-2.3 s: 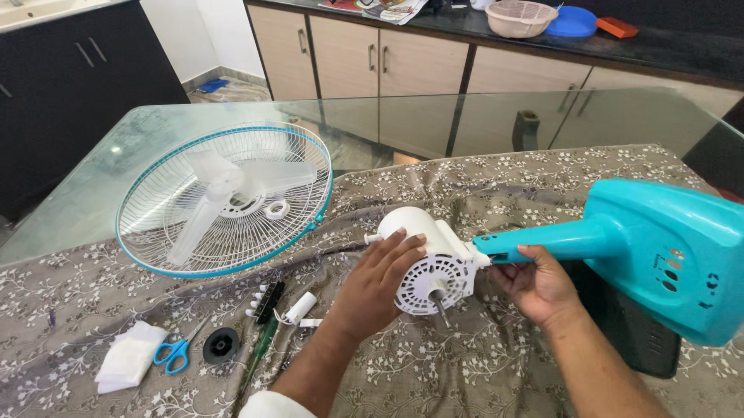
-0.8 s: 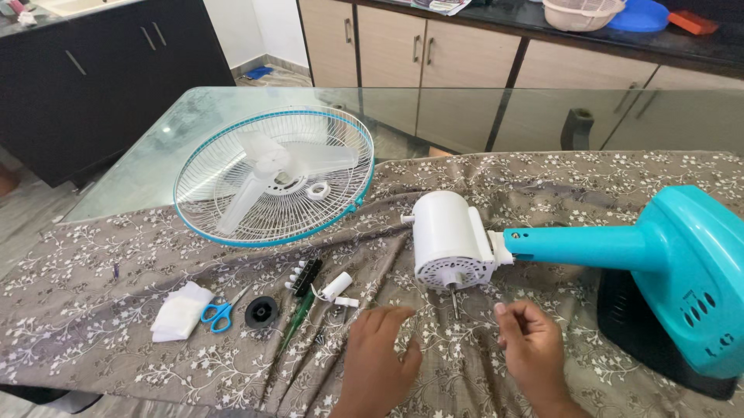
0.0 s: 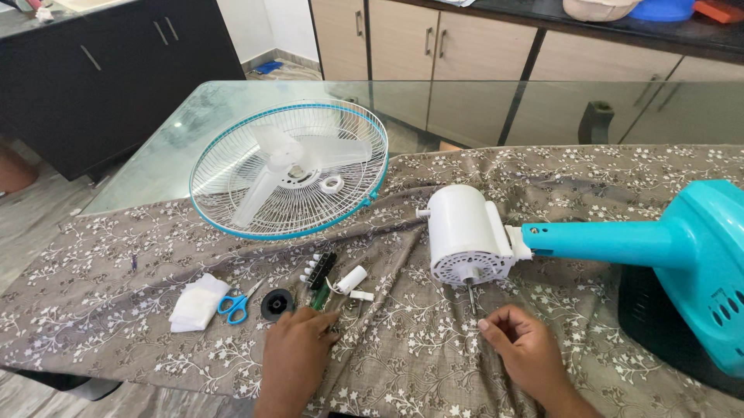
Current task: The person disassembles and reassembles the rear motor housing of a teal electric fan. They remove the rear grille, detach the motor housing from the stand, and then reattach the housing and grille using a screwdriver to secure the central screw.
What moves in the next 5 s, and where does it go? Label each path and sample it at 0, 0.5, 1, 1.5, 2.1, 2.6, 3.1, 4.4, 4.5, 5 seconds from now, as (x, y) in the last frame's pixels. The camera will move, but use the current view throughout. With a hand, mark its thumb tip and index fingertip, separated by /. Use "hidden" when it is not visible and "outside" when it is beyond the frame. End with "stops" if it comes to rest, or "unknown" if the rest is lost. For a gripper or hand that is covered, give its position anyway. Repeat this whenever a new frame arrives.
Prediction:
teal fan body with white motor housing: (616, 244) (616, 244) (616, 244) (616, 244) (616, 244) (616, 244) (624, 242) (663, 240) (671, 253) (689, 335)
left hand: (336, 336)/(337, 311) (339, 330)/(337, 318) (344, 324)/(336, 319) (398, 331)/(396, 329) (465, 333)/(467, 317) (468, 296)/(481, 287) (469, 286)/(481, 286) (521, 234)/(525, 225) (524, 245)/(529, 237) (525, 288)/(526, 281)
right hand: (483, 324)/(486, 331) (484, 323)/(486, 332) (485, 323)/(487, 331) (484, 323)/(486, 329) (520, 318)/(501, 331) (498, 342)/(509, 340) (508, 341)/(516, 349) (514, 327)/(519, 328) (513, 330)/(525, 309) (632, 317)/(582, 333)

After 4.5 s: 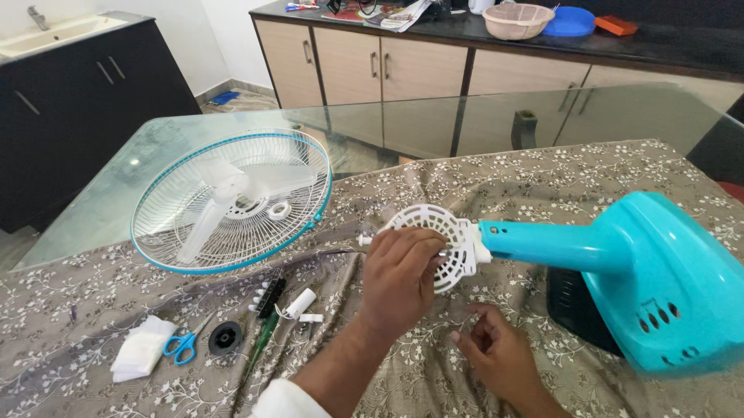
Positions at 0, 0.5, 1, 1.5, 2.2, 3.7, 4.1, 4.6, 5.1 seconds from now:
teal fan body with white motor housing: (572, 247) (606, 320) (582, 276) (577, 278) (588, 293) (593, 300) (579, 292) (548, 253) (541, 260)
left hand: (437, 256)/(440, 248) (442, 296)/(442, 290) (433, 295)/(429, 292) (434, 305)/(437, 295) (438, 300)/(437, 297) (437, 290)/(437, 293) (430, 283)/(432, 282) (419, 294)/(426, 296) (418, 349)/(427, 347)
right hand: (456, 336)/(467, 314) (557, 309)/(520, 330) (534, 276)/(522, 282) (492, 291)/(459, 320) (459, 320)/(455, 309) (498, 347)/(487, 339) (563, 290)/(513, 304) (576, 258)/(543, 256) (571, 268)/(549, 270)

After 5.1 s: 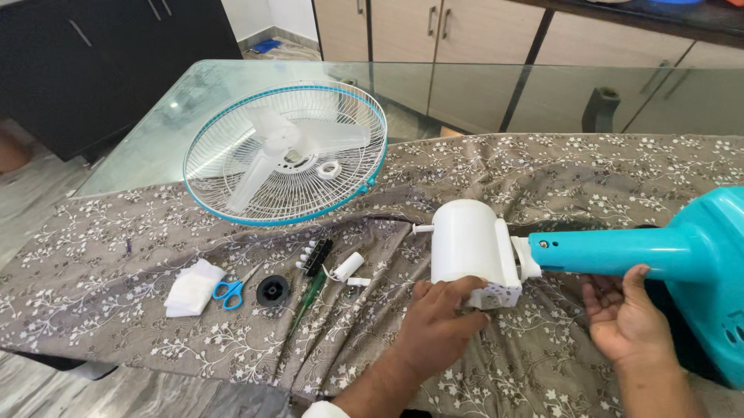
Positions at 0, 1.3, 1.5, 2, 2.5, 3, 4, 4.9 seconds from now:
left hand: (472, 326)/(484, 325) (420, 355)/(416, 345) (413, 346)/(406, 342) (326, 294)/(322, 289) (333, 297)/(328, 291) (347, 300)/(339, 291) (338, 302)/(334, 295) (338, 305)/(331, 302)
right hand: (644, 266)/(613, 264) (476, 323)/(423, 314) (455, 338)/(421, 314) (372, 380)/(367, 321) (378, 362)/(391, 340) (386, 358)/(394, 342) stops

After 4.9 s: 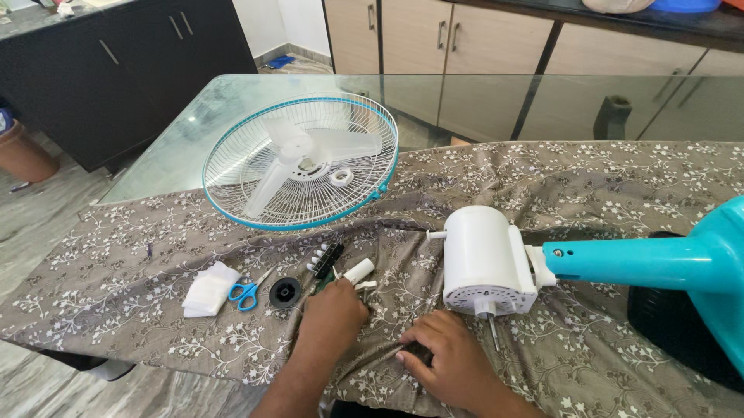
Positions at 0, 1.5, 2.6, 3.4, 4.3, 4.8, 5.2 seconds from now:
left hand: (351, 307)/(343, 304) (349, 308)/(351, 298) (348, 295)/(345, 280) (360, 305)/(353, 293) (453, 362)/(455, 349) (469, 324)/(478, 305) (486, 352)/(484, 345)
right hand: (402, 359)/(410, 343) (407, 347)/(413, 339) (444, 336)/(427, 341) (449, 334)/(434, 356) (474, 341)/(453, 354) (577, 334)/(585, 366) (555, 354)/(545, 345)

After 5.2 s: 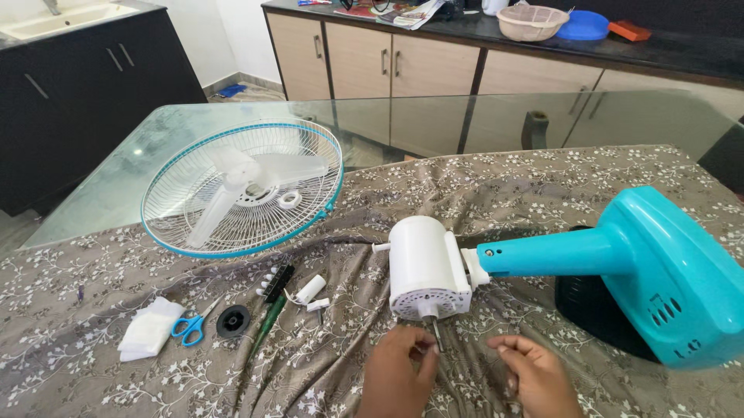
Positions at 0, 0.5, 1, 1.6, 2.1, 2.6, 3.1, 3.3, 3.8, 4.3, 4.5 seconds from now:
teal fan body with white motor housing: (566, 253) (566, 253) (566, 253) (566, 253) (566, 253) (566, 253) (567, 255) (566, 253) (577, 251) (594, 282) (591, 282)
small metal screws: hidden (501, 360) (477, 354) (466, 354) (446, 360) (457, 348) hidden hidden hidden hidden hidden
left hand: (431, 355)/(429, 349) (419, 334)/(415, 318) (463, 384)/(463, 364) (452, 369)/(440, 367) (436, 355)/(441, 362) (442, 365)/(442, 360) (429, 326)/(445, 317) (437, 324)/(442, 322) (437, 265)/(446, 266) (448, 257)/(444, 252) (443, 258)/(440, 250)
right hand: (500, 350)/(492, 343) (516, 342)/(492, 335) (514, 323)/(460, 320) (494, 327)/(451, 326) (459, 374)/(461, 357) (462, 345)/(463, 346) (497, 331)/(496, 332) (495, 331)/(495, 331) (499, 333)/(494, 333) (570, 316)/(562, 326) (580, 317)/(569, 322)

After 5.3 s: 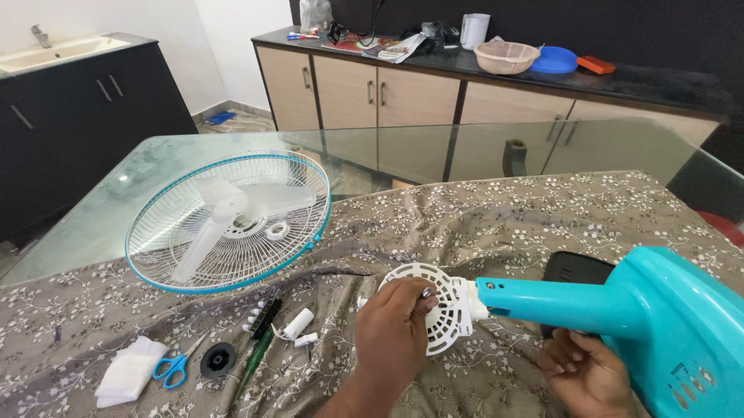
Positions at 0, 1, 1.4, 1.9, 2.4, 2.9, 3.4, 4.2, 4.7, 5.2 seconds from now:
teal fan body with white motor housing: (579, 307) (566, 300) (560, 311) (559, 313) (569, 319) (569, 314) (581, 337) (571, 313) stops
left hand: (432, 295)/(428, 289) (437, 290)/(434, 285) (436, 288)/(427, 282) (437, 296)/(435, 285) (429, 285)/(433, 263) (438, 295)/(443, 279) (440, 313)/(450, 300) (455, 309)/(457, 299) (465, 310)/(465, 297) (464, 304)/(462, 297)
right hand: (578, 333)/(583, 341) (593, 292)/(578, 320) (479, 326)/(464, 340) (483, 319)/(460, 328) (490, 322)/(458, 325) (501, 324)/(472, 337) (497, 331)/(469, 321) (500, 319)/(470, 324) (507, 315)/(472, 308) (507, 323)/(472, 314)

